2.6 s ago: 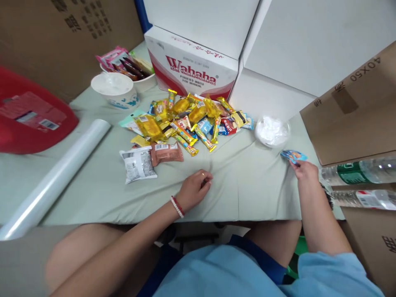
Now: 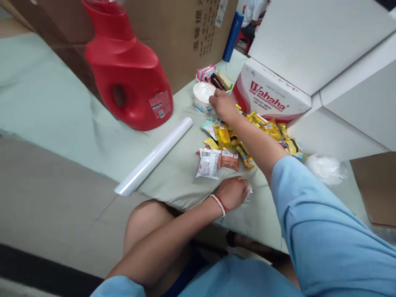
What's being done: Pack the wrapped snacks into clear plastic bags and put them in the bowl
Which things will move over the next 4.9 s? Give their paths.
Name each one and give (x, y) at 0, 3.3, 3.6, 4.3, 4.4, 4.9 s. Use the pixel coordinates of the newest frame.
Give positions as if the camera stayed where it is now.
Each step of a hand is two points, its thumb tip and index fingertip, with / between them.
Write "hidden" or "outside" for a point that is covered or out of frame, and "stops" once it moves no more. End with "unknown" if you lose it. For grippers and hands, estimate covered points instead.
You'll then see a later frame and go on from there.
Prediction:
bundle of plastic bags: (325, 169) (325, 169) (325, 169) (330, 163) (347, 164) (344, 168)
blue-patterned paper bowl: (204, 97) hidden hidden (359, 165) stops

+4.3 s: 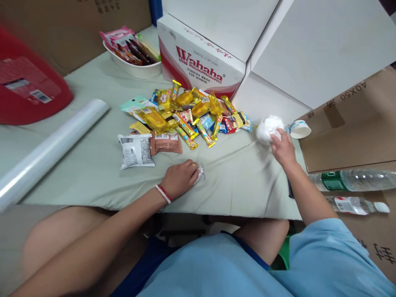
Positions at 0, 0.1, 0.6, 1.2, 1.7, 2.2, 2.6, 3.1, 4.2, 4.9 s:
clear plastic bag: (200, 172) (200, 172) (200, 172) (201, 171) (199, 181) (194, 186) (199, 184) (200, 183) (192, 160) (204, 170)
bundle of plastic bags: (270, 130) (282, 128) (284, 133) (268, 128) (267, 132) stops
white plastic bowl: (135, 61) (135, 61) (135, 61) (135, 61) (135, 61) (135, 61) (124, 56) (119, 64) (321, 142) (291, 149)
silver-white snack packet: (136, 151) (136, 151) (136, 151) (136, 151) (131, 153) (179, 136) (181, 129) stops
brown snack packet: (166, 143) (166, 143) (166, 143) (166, 143) (182, 143) (197, 143) stops
pile of wrapped snacks: (187, 115) (187, 115) (187, 115) (187, 115) (187, 115) (189, 106) (192, 109) stops
left hand: (198, 171)/(195, 172) (198, 171)/(195, 172) (199, 171)/(195, 172) (199, 173)/(196, 173) (196, 184)/(195, 183) (192, 189)/(191, 188) (196, 188)/(195, 188) (195, 186)/(196, 186) (192, 158)/(190, 161) (204, 172)/(200, 168)
right hand: (272, 144)/(269, 135) (282, 145)/(279, 137) (276, 142)/(278, 139) (265, 140)/(265, 132) (154, 155)/(141, 143) (168, 128)/(170, 125) (130, 75)/(127, 61) (136, 81)/(141, 85) (317, 154)/(308, 153) (206, 168)/(208, 166)

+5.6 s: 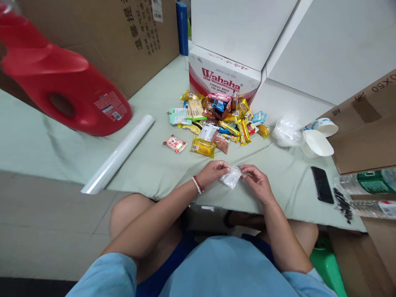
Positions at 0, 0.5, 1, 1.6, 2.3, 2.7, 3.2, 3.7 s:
clear plastic bag: (231, 177) (226, 168) (232, 171) (238, 175) (231, 171) (232, 167) (246, 167) (253, 175)
left hand: (235, 171)/(229, 172) (226, 158)/(222, 163) (226, 157)/(222, 162) (229, 169)/(226, 163) (227, 164)/(222, 165) (226, 158)/(221, 160) (221, 153)/(219, 158) (231, 167)/(224, 169)
right hand: (243, 176)/(242, 173) (243, 171)/(244, 166) (248, 178)/(247, 177) (259, 176)/(252, 171) (248, 177)/(242, 180) (257, 180)/(254, 176) (265, 158)/(265, 161) (267, 159)/(268, 164)

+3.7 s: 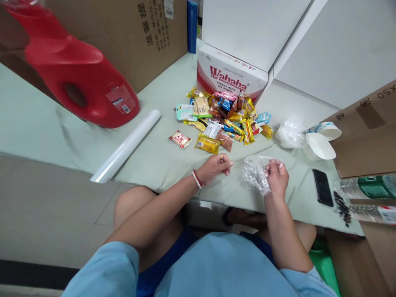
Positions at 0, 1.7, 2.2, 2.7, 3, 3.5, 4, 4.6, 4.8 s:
clear plastic bag: (256, 173) (258, 172) (241, 162) (248, 162) (252, 168) (241, 167) (235, 186) (229, 175) (240, 181)
left hand: (235, 164)/(227, 166) (240, 170)/(232, 171) (233, 162)/(229, 168) (226, 153)/(221, 156) (233, 162)/(227, 162) (223, 156)/(216, 156) (223, 172)/(220, 171) (196, 163)/(197, 156) (224, 170)/(227, 171)
right hand: (270, 158)/(270, 164) (257, 164)/(260, 169) (248, 159)/(249, 163) (276, 165)/(278, 169) (272, 173)/(271, 175) (266, 183)/(265, 186) (241, 178)/(246, 164) (260, 171)/(263, 168) (254, 175)/(256, 169)

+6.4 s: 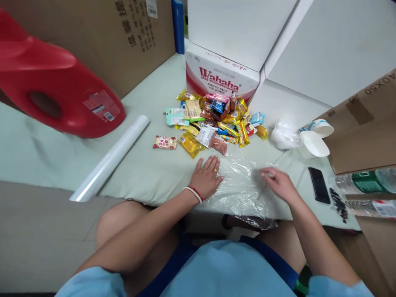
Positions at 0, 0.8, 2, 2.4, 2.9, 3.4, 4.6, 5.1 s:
clear plastic bag: (243, 188) (238, 182) (235, 186) (239, 186) (239, 187) (241, 179) (234, 174) (236, 175)
bunch of yellow snack bars: (242, 132) (235, 125) (232, 177) (236, 178) (241, 178) (241, 178) (237, 174) (234, 174)
left hand: (223, 176)/(222, 161) (221, 177)/(228, 169) (215, 178)/(219, 165) (219, 180)/(224, 177) (218, 181)/(223, 179) (215, 186)/(214, 188) (233, 178)/(237, 177) (216, 157)/(213, 151)
right hand: (261, 173)/(257, 171) (238, 138)/(240, 130) (240, 185)/(235, 170) (247, 183)/(242, 174) (249, 202)/(246, 186) (262, 188)/(259, 190) (246, 175)/(241, 175) (235, 183)/(227, 177)

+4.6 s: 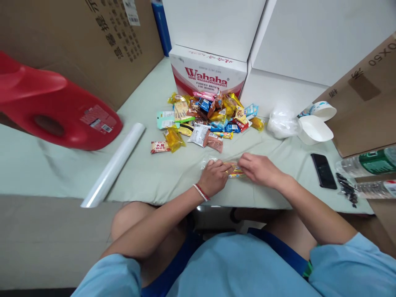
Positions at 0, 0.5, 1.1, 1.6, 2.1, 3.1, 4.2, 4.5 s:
clear plastic bag: (230, 168) (233, 169) (238, 170) (238, 172) (240, 174) (225, 166) hidden hidden
left hand: (229, 173)/(233, 171) (211, 154)/(208, 149) (229, 174)/(231, 170) (229, 175)/(233, 169) (230, 177)/(237, 170) (219, 173)/(224, 161) (233, 176)/(235, 172) (231, 176)/(235, 173)
right hand: (241, 168)/(236, 169) (232, 177)/(224, 173) (238, 188)/(230, 183) (260, 173)/(252, 172) (260, 178)/(260, 172) (223, 178)/(226, 169) unknown

